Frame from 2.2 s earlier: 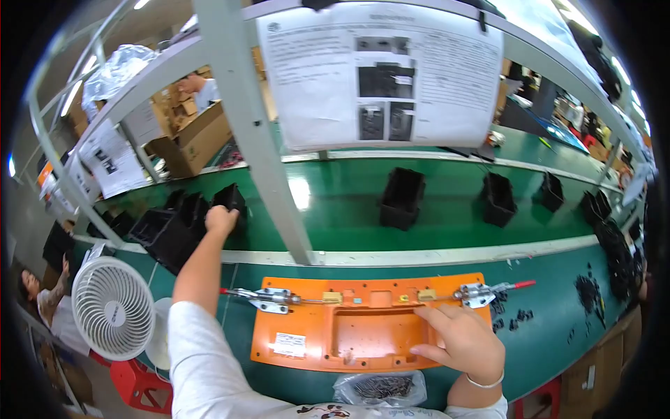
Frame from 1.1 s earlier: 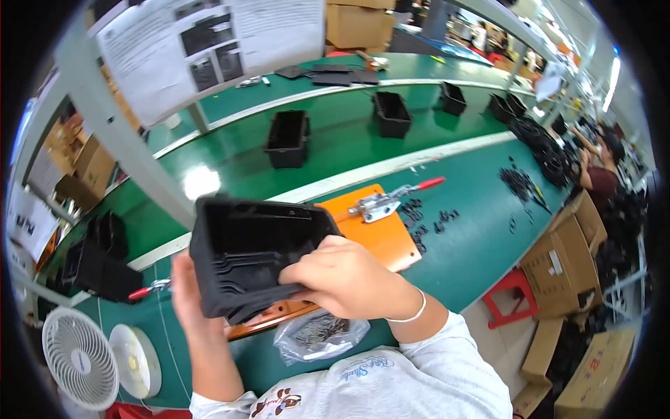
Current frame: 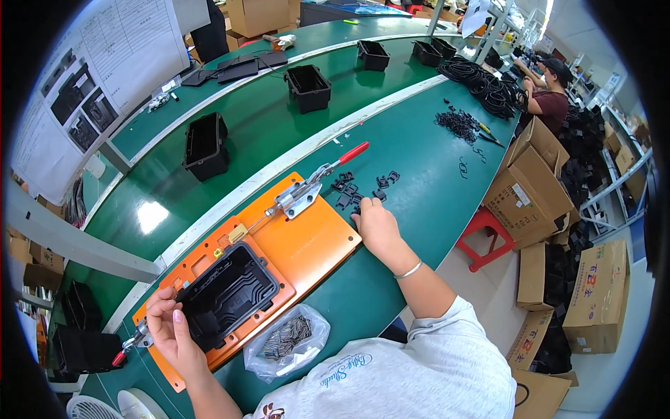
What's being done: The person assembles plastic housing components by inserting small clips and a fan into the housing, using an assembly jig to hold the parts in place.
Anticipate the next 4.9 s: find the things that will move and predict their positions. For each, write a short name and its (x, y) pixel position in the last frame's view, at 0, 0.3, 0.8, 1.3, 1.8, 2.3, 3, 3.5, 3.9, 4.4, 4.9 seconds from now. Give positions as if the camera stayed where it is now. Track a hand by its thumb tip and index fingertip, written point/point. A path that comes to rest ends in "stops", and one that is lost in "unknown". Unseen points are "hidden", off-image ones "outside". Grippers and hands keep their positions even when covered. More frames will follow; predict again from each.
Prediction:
small black clip: hidden (373, 210) (292, 345) (268, 328) (267, 337) (233, 239) (233, 237) (233, 236) (232, 234) (225, 241) (225, 241)
small black clip: hidden hidden (263, 338) (259, 358) (248, 342) (168, 322) (177, 283) (181, 279) (183, 276) (177, 285) (177, 285)
left hand: (177, 309)/(171, 302) (178, 313)/(173, 305) (278, 344)/(267, 326) (283, 354)/(265, 351) (262, 340)/(249, 336) (176, 318)/(164, 296) (183, 281)/(178, 277) (186, 278)/(181, 275) (189, 276)/(184, 270) (240, 358)/(234, 348) (286, 355)/(285, 349)
right hand: (351, 219)/(365, 209) (371, 217)/(376, 209) (276, 332)/(259, 339) (274, 313)/(259, 304) (269, 330)/(259, 322) (235, 232)/(231, 226) (234, 238)/(233, 231) (234, 238)/(234, 228) (234, 239)/(233, 228) (271, 298)/(264, 291) (308, 337)/(308, 334)

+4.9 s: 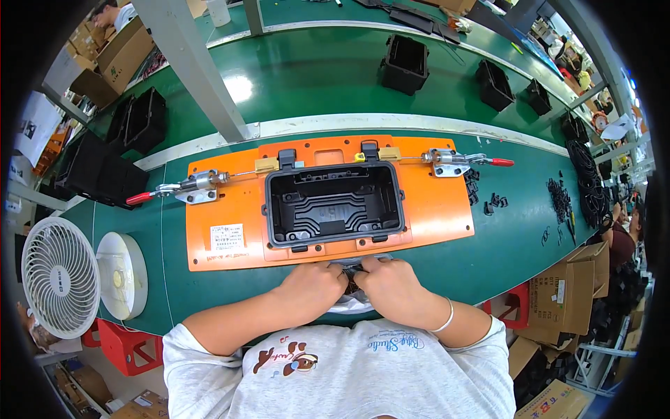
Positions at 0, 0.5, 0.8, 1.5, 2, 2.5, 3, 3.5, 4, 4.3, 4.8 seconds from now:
small black clip: (370, 150) (370, 150) (370, 150) (370, 150) (370, 150) (370, 150) (370, 150) (370, 150) (370, 150) (370, 150) (375, 135)
red-handled toggle clamp: (173, 190) (173, 190) (173, 190) (173, 190) (176, 188) (228, 174) (174, 188) stops
red-handled toggle clamp: (466, 160) (466, 160) (466, 160) (466, 160) (466, 160) (466, 160) (466, 160) (479, 156) (483, 159) (486, 157) (522, 173)
left hand: (330, 290)/(332, 285) (329, 289)/(331, 283) (323, 293)/(325, 287) (237, 180)/(231, 162) (114, 185)/(122, 179) (217, 156)/(219, 140) (301, 166)/(300, 159) (369, 170)/(370, 163) (369, 168)/(370, 161) (315, 169)/(295, 166) (272, 205)/(247, 208)
right hand: (366, 286)/(366, 284) (398, 155)/(397, 148) (394, 159)/(392, 148) (298, 179)/(307, 165) (294, 184)/(297, 181) (306, 177)/(311, 170) (518, 163)/(517, 166) (530, 124)/(517, 118) (411, 136)/(412, 129) (526, 132)/(539, 128) (398, 202)/(422, 196)

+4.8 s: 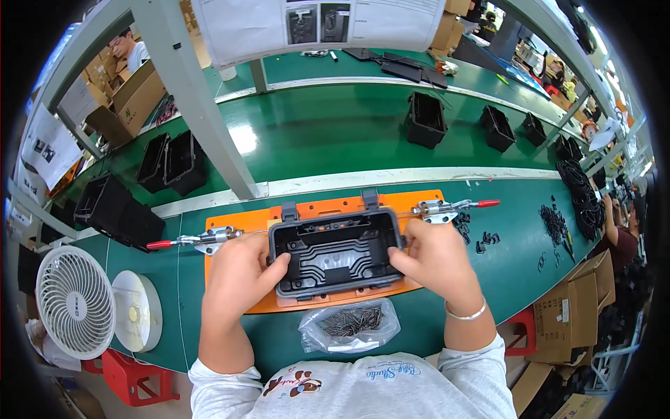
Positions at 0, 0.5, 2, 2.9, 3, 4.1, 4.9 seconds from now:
black plastic housing: (336, 251) (338, 266) (320, 123) stops
black plastic housing: (185, 162) (185, 162) (198, 155) (63, 151) (63, 156) (86, 186) (84, 184)
small black clip: (370, 198) (368, 213) hidden hidden hidden hidden hidden
small black clip: (289, 212) (276, 206) hidden hidden hidden hidden hidden
left hand: (284, 261)/(262, 263) (281, 249)/(256, 255) (202, 181)/(192, 167) (77, 145)/(69, 144) (75, 150)/(68, 150) (87, 171)/(81, 166) (137, 192)/(94, 231)
right hand: (392, 255)/(412, 248) (377, 305)/(419, 301) (424, 230)/(430, 210) (400, 249)/(406, 217) (399, 250)/(404, 218) (395, 255)/(396, 220) (394, 251)/(395, 217)

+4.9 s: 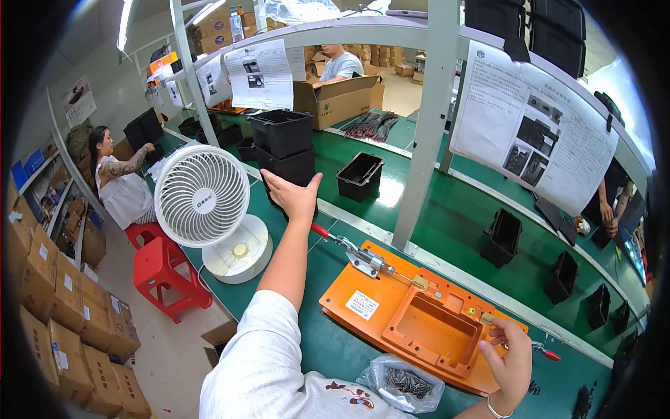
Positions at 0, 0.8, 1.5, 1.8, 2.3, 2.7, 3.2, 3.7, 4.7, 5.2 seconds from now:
black plastic housing: (360, 176) (360, 176) (360, 176) (360, 176) (378, 176) (375, 187) (329, 172) (421, 317) (441, 328) (441, 328)
left hand: (317, 175)/(262, 169) (310, 169)/(268, 161) (304, 171)/(262, 164) (304, 171)/(260, 164) (382, 197)/(374, 170) (371, 193)/(357, 188) (289, 191)/(306, 179) (413, 265)/(425, 264) (395, 253)/(401, 253) (416, 282)/(418, 278)
right hand: (479, 345)/(495, 323) (480, 341)/(493, 320) (477, 343)/(490, 320) (475, 343)/(489, 320) (473, 345)/(489, 321) (475, 347)/(492, 322) (464, 347)/(481, 321) (427, 365)/(451, 349) (520, 385)/(535, 384) (525, 381)/(530, 383)

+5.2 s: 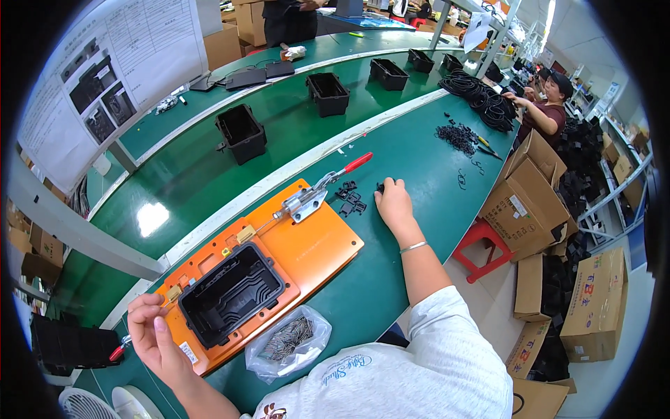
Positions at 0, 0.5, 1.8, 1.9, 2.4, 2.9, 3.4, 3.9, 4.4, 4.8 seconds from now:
small black clip: (380, 189) (383, 187) (282, 293) (275, 263) (241, 237) (241, 235) (240, 236) (240, 236) (231, 242) (231, 242)
small black clip: hidden hidden (219, 314) (202, 313) (161, 301) (185, 276) (191, 275) (195, 273) (185, 279) (185, 279)
left hand: (159, 316)/(158, 311) (203, 315)/(193, 304) (213, 315)/(218, 309) (191, 311)/(200, 300) (158, 300)/(152, 287) (187, 277)/(184, 274) (195, 274)/(187, 273) (199, 280)/(193, 261) (290, 356)/(290, 347) (289, 354)/(292, 348)
right hand: (379, 192)/(385, 188) (381, 191)/(389, 186) (296, 281)/(276, 275) (287, 267)/(269, 252) (244, 236)/(239, 230) (244, 239)/(239, 231) (243, 239)/(239, 231) (244, 243)/(237, 222) (314, 334)/(311, 332) (305, 330)/(302, 327)

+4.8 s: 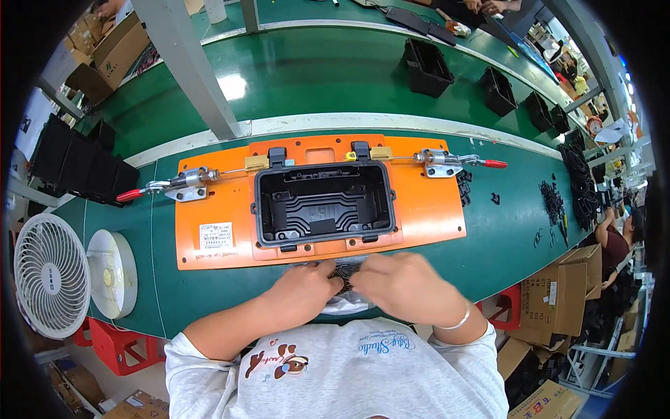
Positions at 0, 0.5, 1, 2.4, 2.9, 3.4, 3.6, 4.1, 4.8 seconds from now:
red-handled toggle clamp: (164, 185) (164, 185) (164, 185) (164, 185) (159, 189) (169, 176) (193, 167) (157, 174) (157, 174)
left hand: (324, 293)/(329, 288) (326, 295)/(334, 286) (252, 167)/(254, 162) (234, 174)/(231, 165) (120, 192)/(128, 192) (142, 136)/(146, 154) (221, 158)/(207, 160) (153, 154)/(146, 142) (354, 167)/(355, 164)
right hand: (369, 281)/(369, 276) (381, 156)/(380, 148) (382, 167)/(380, 151) (249, 165)/(258, 158) (268, 177)/(273, 171) (272, 183)/(278, 179) (276, 176)/(284, 173) (492, 145)/(504, 144) (511, 106)/(492, 107)

